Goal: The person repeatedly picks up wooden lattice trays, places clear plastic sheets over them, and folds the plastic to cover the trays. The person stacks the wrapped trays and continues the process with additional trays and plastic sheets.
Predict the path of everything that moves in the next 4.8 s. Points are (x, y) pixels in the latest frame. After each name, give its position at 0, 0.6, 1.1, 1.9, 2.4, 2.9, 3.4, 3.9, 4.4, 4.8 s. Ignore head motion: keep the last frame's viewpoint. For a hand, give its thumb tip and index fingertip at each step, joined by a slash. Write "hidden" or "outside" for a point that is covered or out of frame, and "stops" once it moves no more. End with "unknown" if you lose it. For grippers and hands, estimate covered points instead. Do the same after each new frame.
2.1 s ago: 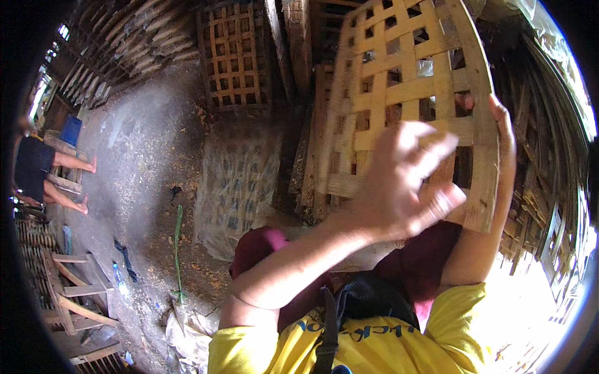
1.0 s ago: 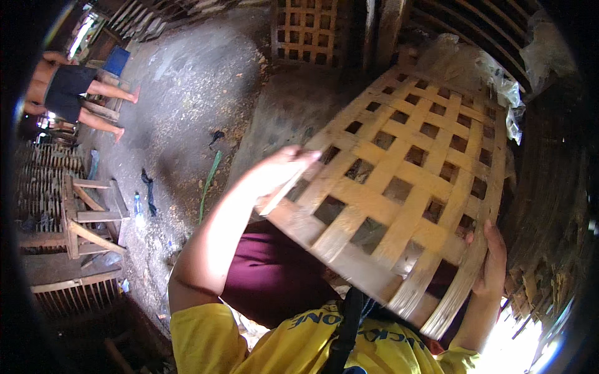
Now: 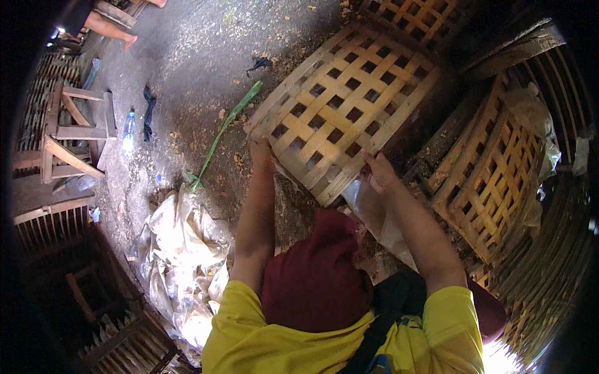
light woven bamboo lattice tray: (343, 108) (380, 64) stops
dark-framed bamboo lattice tray: (416, 17) (416, 17) (416, 17) outside outside outside outside outside (498, 125) (490, 189)
worn woven bamboo lattice tray: hidden hidden hidden hidden hidden outside outside outside (568, 111) (560, 124)
left hand: (265, 135)/(260, 133) (280, 158)/(272, 153) (292, 172)/(288, 169) (283, 178)/(279, 177) (292, 180)/(289, 178) (307, 165)/(304, 161) (343, 107)/(337, 100) (344, 114)/(339, 103) (370, 171)/(379, 153) (412, 210)/(419, 190)
right hand: (366, 149)/(362, 148) (367, 223)/(369, 206) (441, 32)/(450, 40) (443, 18)/(447, 23) outside outside (386, 82)/(394, 79) (449, 124)/(460, 119) (524, 220)/(527, 201) (499, 266)/(500, 260)

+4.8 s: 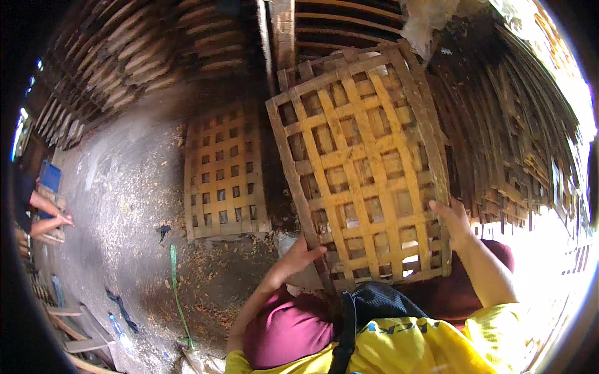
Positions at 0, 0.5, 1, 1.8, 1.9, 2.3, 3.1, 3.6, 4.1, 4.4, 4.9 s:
dark-framed bamboo lattice tray: (360, 173) (379, 155) (367, 140) (356, 140) (358, 143) (292, 121) stops
worn woven bamboo lattice tray: (360, 58) (377, 68) hidden hidden hidden hidden hidden hidden hidden hidden hidden
large translucent plastic sheet: (295, 257) (295, 257) (295, 257) (295, 257) (295, 257) (348, 263) (344, 251) (363, 73) (203, 172) (110, 232) (101, 253)
left hand: (324, 248)/(320, 229) (340, 217)/(329, 206) (315, 173)/(304, 151) (320, 189)/(298, 160) (302, 185)/(283, 169) (293, 274)/(285, 260) (107, 188)/(115, 176) unknown
right hand: (432, 203)/(434, 195) (430, 172)/(435, 174) (417, 146)/(418, 149) (394, 160)/(403, 144) (398, 153)/(405, 143) (396, 145)/(398, 141) (318, 192)/(308, 181) outside (289, 76)/(286, 76) (189, 156)/(187, 157) (155, 183)/(152, 184)

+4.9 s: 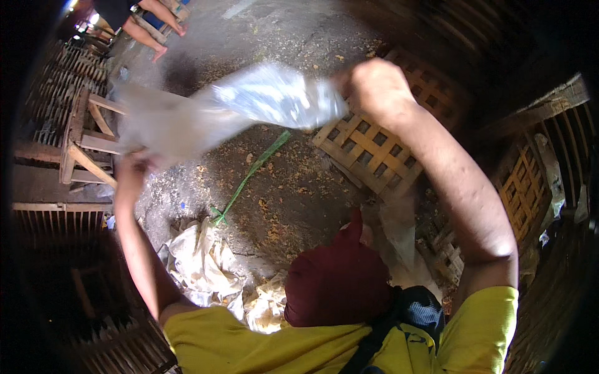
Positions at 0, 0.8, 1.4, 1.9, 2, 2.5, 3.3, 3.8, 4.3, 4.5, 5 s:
light woven bamboo lattice tray: (384, 140) (384, 140) (384, 140) (384, 140) (384, 140) (406, 104) (404, 98) (404, 93) (401, 95) (395, 98) (386, 97)
large translucent plastic sheet: (234, 108) (345, 80) (378, 113) (396, 108) (398, 109) (399, 114) (395, 107) (394, 102) (393, 106) (389, 105) (386, 104)
left hand: (138, 154)/(142, 145) (214, 142)/(202, 139) (406, 180)/(414, 170) (396, 187)/(400, 170) (395, 182)/(396, 163) (332, 138)/(322, 124) (328, 99)/(320, 98) (330, 90)/(323, 89) (328, 88)/(329, 82) (299, 105)/(300, 97) (315, 114)/(316, 104)
right hand: (361, 87)/(353, 83) (431, 5)/outside (445, 103)/(432, 106) (441, 119)/(445, 120) (443, 120)/(450, 123) (431, 147)/(449, 151) (415, 143)/(425, 146) (411, 134)/(432, 132) (417, 134)/(430, 132) (418, 143)/(429, 140) (415, 148)/(420, 151)

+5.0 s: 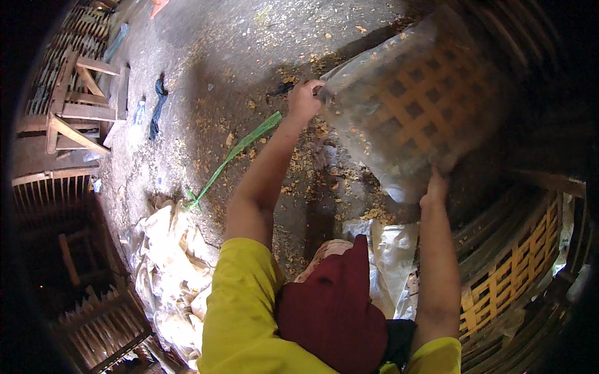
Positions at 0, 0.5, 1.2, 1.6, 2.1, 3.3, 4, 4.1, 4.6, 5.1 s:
light woven bamboo lattice tray: (421, 101) (424, 106) (432, 109) (430, 106) (483, 124) (483, 124) (483, 124) (483, 124) (483, 124) hidden
dark-framed bamboo lattice tray: (510, 269) (510, 269) (510, 269) (510, 269) (510, 269) (507, 267) (533, 326) (541, 328) hidden hidden
large translucent plastic sheet: (414, 105) (416, 107) (421, 111) (419, 106) (476, 124) (476, 124) (476, 124) (476, 124) (476, 124) hidden
left hand: (320, 95)/(323, 83) (321, 89)/(318, 83) (313, 80)/(317, 71) (314, 75)/(317, 82) (310, 79)/(305, 74) (438, 276)/(432, 256) (517, 282)/(508, 269) (554, 273)/(541, 269) unknown
right hand: (435, 163)/(438, 167) (441, 169)/(437, 167) (456, 172)/(451, 169) (431, 163)/(430, 162) (420, 155)/(427, 162) (474, 320)/(494, 311) unknown

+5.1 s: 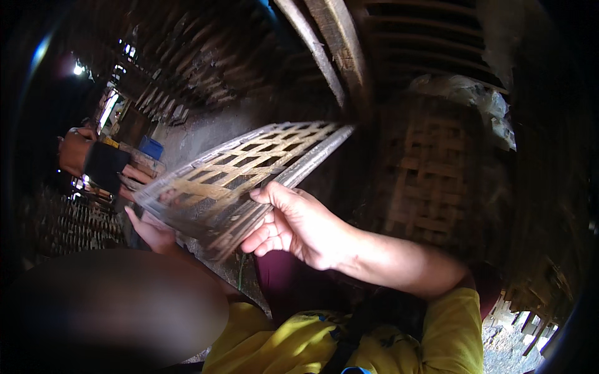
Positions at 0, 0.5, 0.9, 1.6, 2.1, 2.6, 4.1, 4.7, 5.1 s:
dark-framed bamboo lattice tray: (245, 168) (255, 185) (257, 167) (300, 168) (309, 163) stops
stained clear plastic sheet: hidden hidden hidden hidden hidden (483, 183) (428, 114) (425, 123) (410, 129)
left hand: (127, 202)/(151, 184) (179, 221)/(191, 214) (216, 211)/(221, 201) (273, 202)/(269, 197) (280, 199)/(277, 198) (273, 240)/(271, 232) (376, 101)/(379, 97) (348, 92)/(347, 88) (378, 109)/(385, 98)
right hand: (262, 186)/(246, 210) (237, 226)/(237, 238) (292, 200)/(295, 198) (337, 199)/(341, 193) (335, 193)/(345, 192) (407, 190)/(416, 184) (500, 84)/(500, 82) (507, 95)/(510, 90) (424, 145)/(417, 112)

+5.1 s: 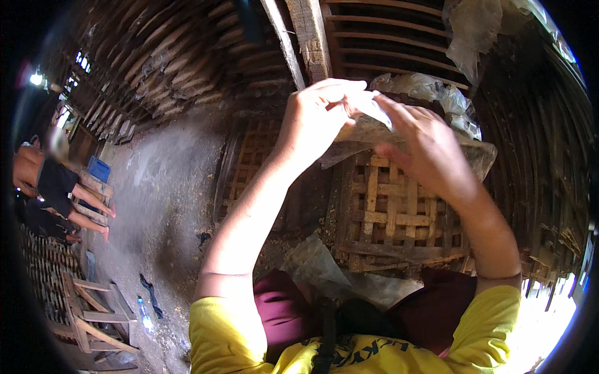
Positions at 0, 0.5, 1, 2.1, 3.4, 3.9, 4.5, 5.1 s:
stained clear plastic sheet: (374, 126) (339, 167) (349, 161) (345, 177) (363, 167) (329, 182) (338, 172) (319, 147)
left hand: (347, 100)/(355, 88) (315, 123)/(351, 139) (331, 137)/(343, 121) (327, 168)/(335, 120) (324, 146)/(349, 144) (327, 153)/(334, 130) (336, 171)/(334, 129) (309, 137)/(335, 127)
right hand: (398, 138)/(388, 103) (373, 168)/(344, 139) (365, 192)/(335, 159) (355, 157)/(361, 115) (337, 240)/(320, 190) (348, 198)/(338, 152) (352, 185)/(356, 129) (335, 201)/(325, 156)

